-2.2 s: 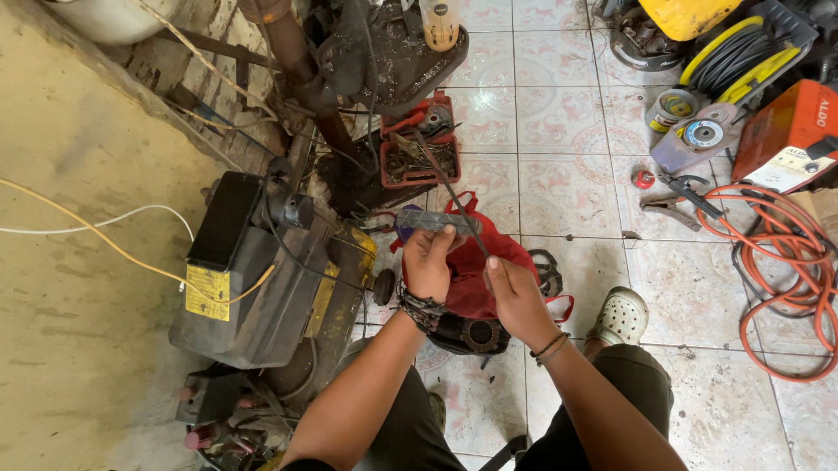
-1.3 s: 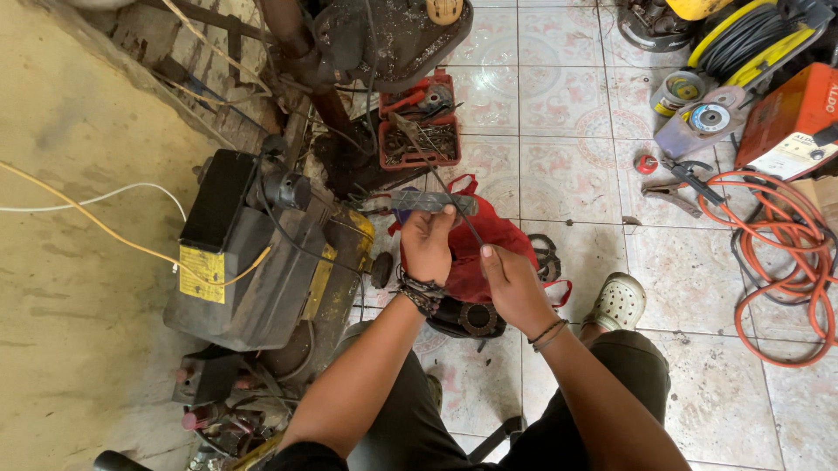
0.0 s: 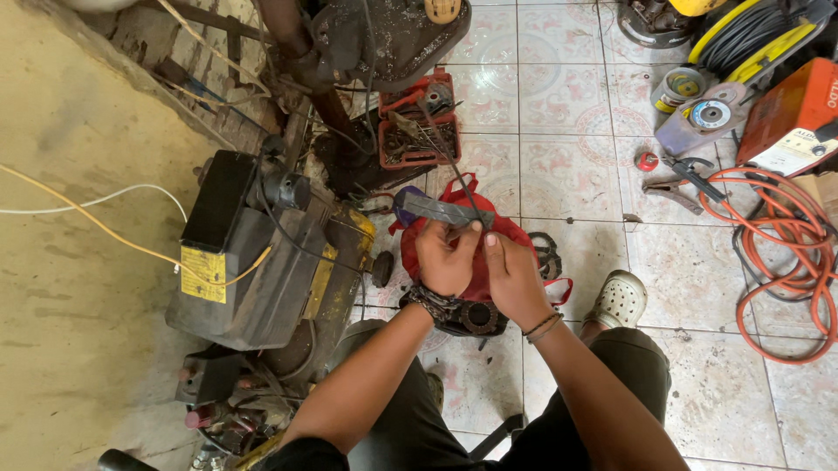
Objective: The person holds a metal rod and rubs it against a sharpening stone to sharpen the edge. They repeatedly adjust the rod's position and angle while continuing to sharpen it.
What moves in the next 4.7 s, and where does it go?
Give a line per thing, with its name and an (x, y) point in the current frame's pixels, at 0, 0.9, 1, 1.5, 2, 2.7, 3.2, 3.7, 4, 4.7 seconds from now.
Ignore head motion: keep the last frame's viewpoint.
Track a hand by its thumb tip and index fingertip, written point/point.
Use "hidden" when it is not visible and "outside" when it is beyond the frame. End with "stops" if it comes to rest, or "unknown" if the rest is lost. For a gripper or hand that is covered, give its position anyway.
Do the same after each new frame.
gray sharpening stone: (446, 212) (448, 210) (441, 203) (435, 200) (432, 201) (441, 209) (443, 205) (462, 217) (463, 211) (447, 205)
thin dark metal rod: (457, 175) (459, 173) (473, 168) (445, 186) (443, 185) (450, 178) (521, 150) (488, 162) (512, 150) (460, 183)
left hand: (474, 227)/(465, 218) (476, 225)/(467, 219) (462, 212)/(453, 220) (446, 205)/(444, 226) (450, 210)/(439, 232) (464, 224)/(456, 215) (456, 210)/(454, 231) (455, 208)/(456, 235) (449, 207)/(454, 226) (445, 211)/(444, 229)
right hand: (496, 232)/(492, 269) (495, 227)/(492, 266) (501, 227)/(493, 267) (485, 242)/(483, 274) (487, 238)/(479, 267) (491, 233)/(487, 269) (509, 225)/(496, 222) (490, 237)/(488, 211) (493, 230)/(493, 205) (498, 241)/(478, 261)

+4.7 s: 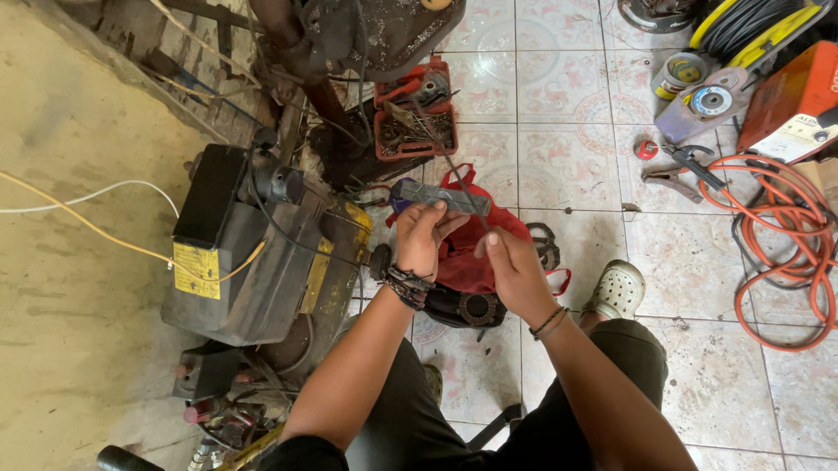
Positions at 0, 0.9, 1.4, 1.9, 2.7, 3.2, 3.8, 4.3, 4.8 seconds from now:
thin dark metal rod: (456, 175) (437, 187) (440, 183) (447, 173) stops
left hand: (441, 204)/(440, 222) (436, 200)/(434, 216) (438, 201)/(436, 219) (455, 207)/(452, 227) (457, 216)/(457, 211) (450, 214)/(450, 205) (454, 215)/(457, 212) (453, 204)/(452, 229) (458, 211)/(460, 217)
right hand: (494, 234)/(475, 254) (484, 235)/(472, 266) (482, 236)/(476, 267) (484, 229)/(482, 261) (488, 225)/(483, 260) (488, 227)/(487, 266) (486, 227)/(485, 263) stops

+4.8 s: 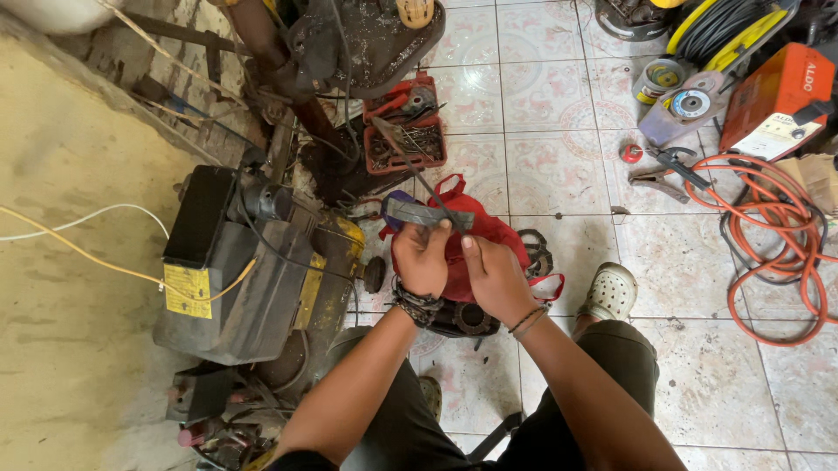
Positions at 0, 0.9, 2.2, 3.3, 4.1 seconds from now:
gray sharpening stone: (431, 216) (404, 204) (418, 213) (444, 206) (492, 225)
thin dark metal rod: (424, 183) (407, 193) (405, 183) (508, 152) (550, 180)
left hand: (443, 222)/(446, 227) (409, 205)/(408, 222) (426, 216)/(423, 241) (449, 214)/(441, 232) (489, 229)/(484, 243)
right hand: (473, 233)/(470, 268) (474, 272)/(443, 233) (469, 263)/(441, 225) (488, 246)/(523, 201) (534, 257)/(565, 224)

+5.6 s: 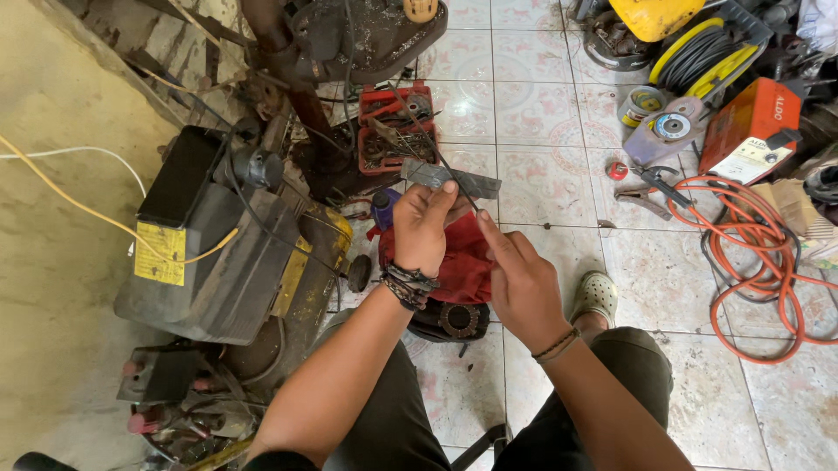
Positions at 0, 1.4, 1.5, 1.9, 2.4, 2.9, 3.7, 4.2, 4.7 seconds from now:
gray sharpening stone: (450, 179) (441, 179) (441, 179) (445, 180) (459, 188) (462, 189) (450, 183) (418, 169) (421, 169)
thin dark metal rod: (443, 161) (435, 165) (433, 161) (439, 162) (448, 158) (447, 150) (445, 167) (423, 172) (424, 170)
left hand: (449, 186)/(446, 201) (437, 186)/(438, 202) (438, 185)/(443, 206) (443, 188)/(443, 205) (456, 196)/(450, 217) (465, 198)/(459, 221) (448, 191)/(446, 208) (413, 173)/(418, 190) (418, 176)/(424, 190)

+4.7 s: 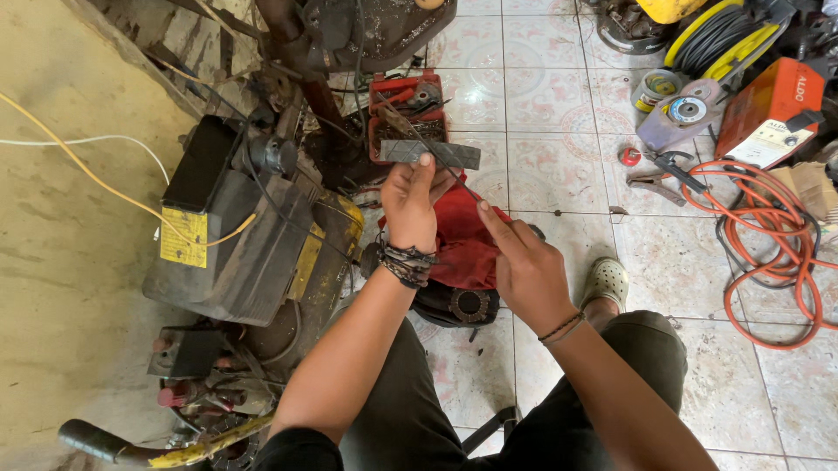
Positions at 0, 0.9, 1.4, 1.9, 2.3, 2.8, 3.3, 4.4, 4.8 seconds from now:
gray sharpening stone: (429, 153) (444, 162) (446, 160) (453, 161) (453, 164) (452, 163) (445, 163) stops
thin dark metal rod: (432, 153) (433, 152) (446, 152) (462, 141) (451, 160) stops
left hand: (426, 160)/(432, 174) (447, 167)/(450, 176) (447, 164)/(447, 180) (433, 157)/(449, 176) (441, 163)/(451, 179) stops
right hand: (513, 245)/(482, 207) (508, 239)/(479, 201) (516, 241)/(488, 201) (518, 240)/(496, 195) (511, 247)/(485, 205) stops

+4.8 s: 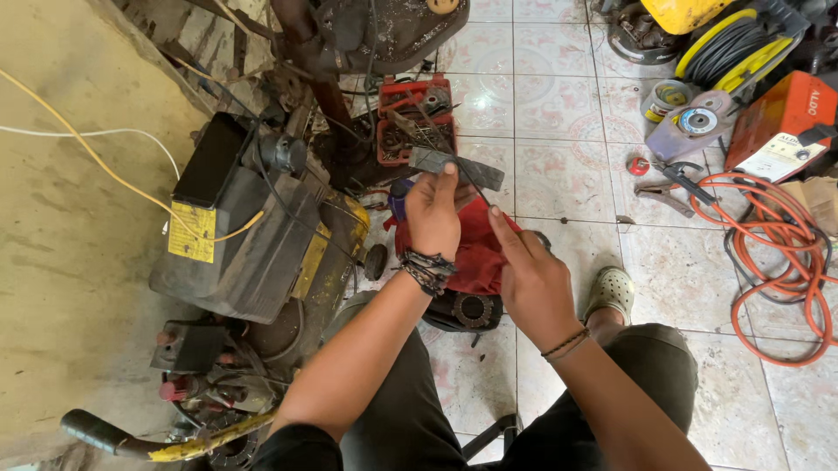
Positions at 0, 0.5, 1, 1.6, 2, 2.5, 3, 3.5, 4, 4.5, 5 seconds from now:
gray sharpening stone: (456, 167) (458, 169) (468, 173) (462, 172) (453, 166) (453, 168) (429, 155) (515, 196) (522, 200) (503, 188) (500, 185)
thin dark metal rod: (458, 162) (459, 162) (464, 154) (459, 158) (452, 162) (448, 161) (504, 150) (566, 130) (562, 136) (535, 129) (483, 148)
left hand: (450, 168)/(459, 188) (452, 170)/(460, 187) (460, 175)/(467, 189) (457, 173)/(465, 189) (444, 166)/(456, 186) (442, 165)/(456, 182) (415, 152)/(432, 166) (514, 204)/(508, 215) (505, 201)/(504, 211) (493, 190)/(484, 208) (490, 187)/(478, 202)
right hand: (518, 256)/(492, 211) (517, 254)/(493, 212) (518, 246)/(494, 204) (517, 244)/(491, 204) (516, 251)/(490, 210) (514, 250)/(485, 209) (537, 246)/(529, 204) (539, 222)/(578, 176) (544, 227)/(578, 184) (556, 232)/(558, 192) (532, 247)/(517, 208)

